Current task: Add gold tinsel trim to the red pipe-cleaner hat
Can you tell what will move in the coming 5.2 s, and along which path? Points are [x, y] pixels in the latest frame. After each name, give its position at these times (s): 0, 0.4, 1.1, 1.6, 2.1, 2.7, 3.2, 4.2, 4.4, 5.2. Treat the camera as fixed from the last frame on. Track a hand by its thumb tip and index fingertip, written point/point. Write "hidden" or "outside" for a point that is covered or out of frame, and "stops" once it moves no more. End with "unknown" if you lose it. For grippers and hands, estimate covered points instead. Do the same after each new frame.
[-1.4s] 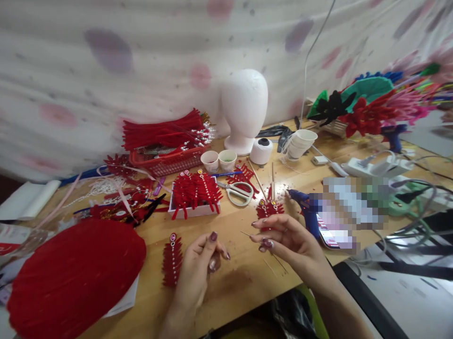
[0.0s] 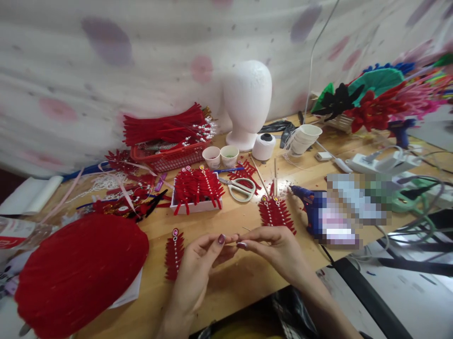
left hand: [228, 237]/[230, 240] [232, 232]/[233, 236] [237, 235]/[242, 237] [227, 236]/[219, 246] [229, 242]/[226, 240] [228, 243]/[223, 241] [252, 257]/[255, 266] [219, 244]/[214, 248] [219, 245]/[214, 247] [223, 244]/[232, 243]
right hand: [238, 242]/[236, 239] [239, 236]/[230, 235] [242, 238]/[226, 230] [271, 242]/[262, 230] [342, 224]/[279, 207] [341, 238]/[263, 205] [286, 244]/[255, 210] [225, 252]/[218, 253] [231, 251]/[225, 254] [256, 222]/[223, 249]

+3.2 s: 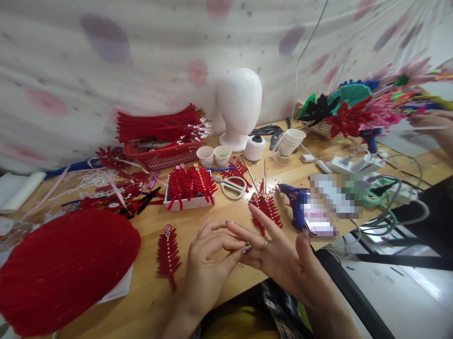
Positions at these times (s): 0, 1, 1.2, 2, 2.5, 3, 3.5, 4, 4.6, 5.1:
red pipe-cleaner leaf with pearls and gold gem: [258, 210] [258, 210] [258, 210] [258, 210] [258, 210] [258, 212] [223, 225] [213, 236] [203, 233] [206, 232]
left hand: [242, 244]/[245, 251] [212, 231]/[207, 236] [213, 231]/[208, 235] [216, 234]/[225, 232] [188, 233]/[184, 235] [215, 244]/[222, 233] [221, 222]/[220, 222] [210, 232]/[208, 240] [201, 230]/[201, 233] [207, 232]/[207, 238]
right hand: [272, 229]/[246, 201] [218, 242]/[211, 243] [223, 240]/[218, 243] [246, 211]/[216, 236] [284, 238]/[282, 240] [267, 230]/[268, 238] [243, 246]/[243, 252] [225, 246]/[228, 257] [221, 238]/[219, 237] [215, 245]/[214, 250]

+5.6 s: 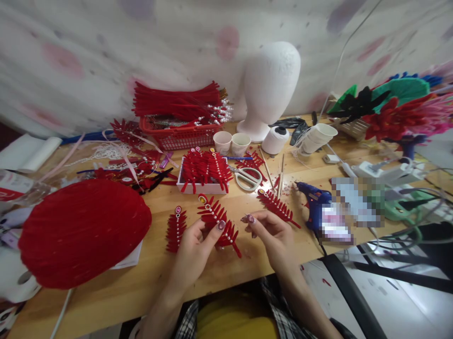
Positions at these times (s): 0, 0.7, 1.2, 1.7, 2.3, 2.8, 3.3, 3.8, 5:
red pipe-cleaner leaf with pearls and gold gem: [217, 224] [215, 230] [199, 241] [137, 264] [190, 261] [152, 242] [189, 248] [204, 239] [205, 237]
left hand: [222, 220]/[219, 233] [214, 225]/[207, 244] [197, 235]/[193, 252] [132, 255]/[135, 266] [189, 250]/[184, 273] [160, 237]/[153, 254] [194, 228]/[196, 225] [198, 227]/[208, 231] [199, 232]/[196, 251]
right hand: [247, 218]/[245, 221] [247, 217]/[254, 250] [254, 213]/[255, 234] [246, 221]/[251, 194] [234, 209]/[236, 216] [245, 220]/[251, 250] [201, 247]/[192, 236] [230, 217]/[228, 220] [267, 211]/[263, 235]

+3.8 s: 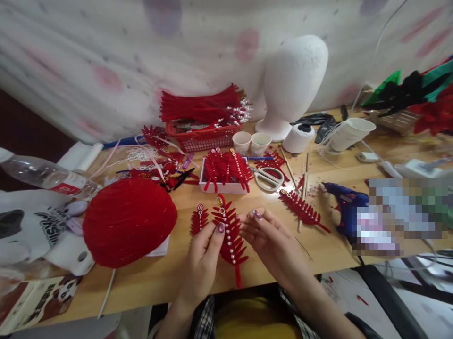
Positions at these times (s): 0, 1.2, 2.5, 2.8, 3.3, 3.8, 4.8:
red pipe-cleaner leaf with pearls and gold gem: [229, 235] [229, 234] [200, 225] stops
red pipe-cleaner leaf with pearls and gold gem: [302, 209] [302, 209] [278, 229] [257, 224] [257, 222] [250, 224] [251, 250]
left hand: [223, 224]/[231, 229] [223, 228]/[221, 247] [257, 208]/[253, 203] [240, 210]/[236, 207] [241, 215]/[236, 210] [229, 213]/[230, 208] [234, 216]/[235, 212]
right hand: [255, 215]/[252, 218] [295, 211]/[290, 236] [315, 251]/[306, 249] [302, 246]/[297, 239] [256, 237]/[247, 230] [302, 229]/[295, 240] [272, 230]/[286, 255]

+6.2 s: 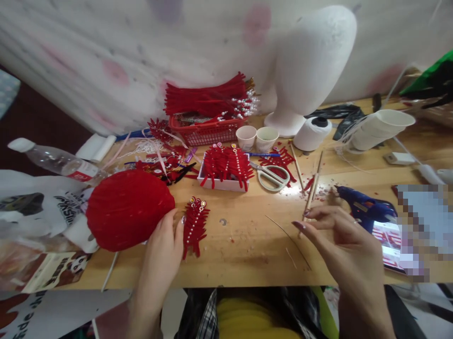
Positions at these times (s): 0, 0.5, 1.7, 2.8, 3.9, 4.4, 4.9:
red pipe-cleaner leaf with pearls and gold gem: [196, 226] [201, 218] hidden hidden hidden hidden hidden
left hand: [179, 221]/[180, 212] [201, 223]/[190, 203] [227, 242]/[226, 234] [198, 237]/[197, 226] unknown
right hand: [299, 222]/[307, 230] [312, 228]/[317, 252] [330, 243]/[326, 266] [241, 232]/[240, 236] [322, 338]/[310, 308] [340, 319]/[332, 303] [299, 271]/[295, 276]

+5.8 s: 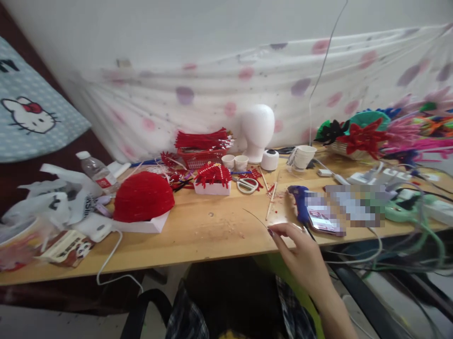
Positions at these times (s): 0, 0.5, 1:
right hand: [275, 231]/[270, 231] [266, 220]/[260, 213] [171, 204]/[177, 206]

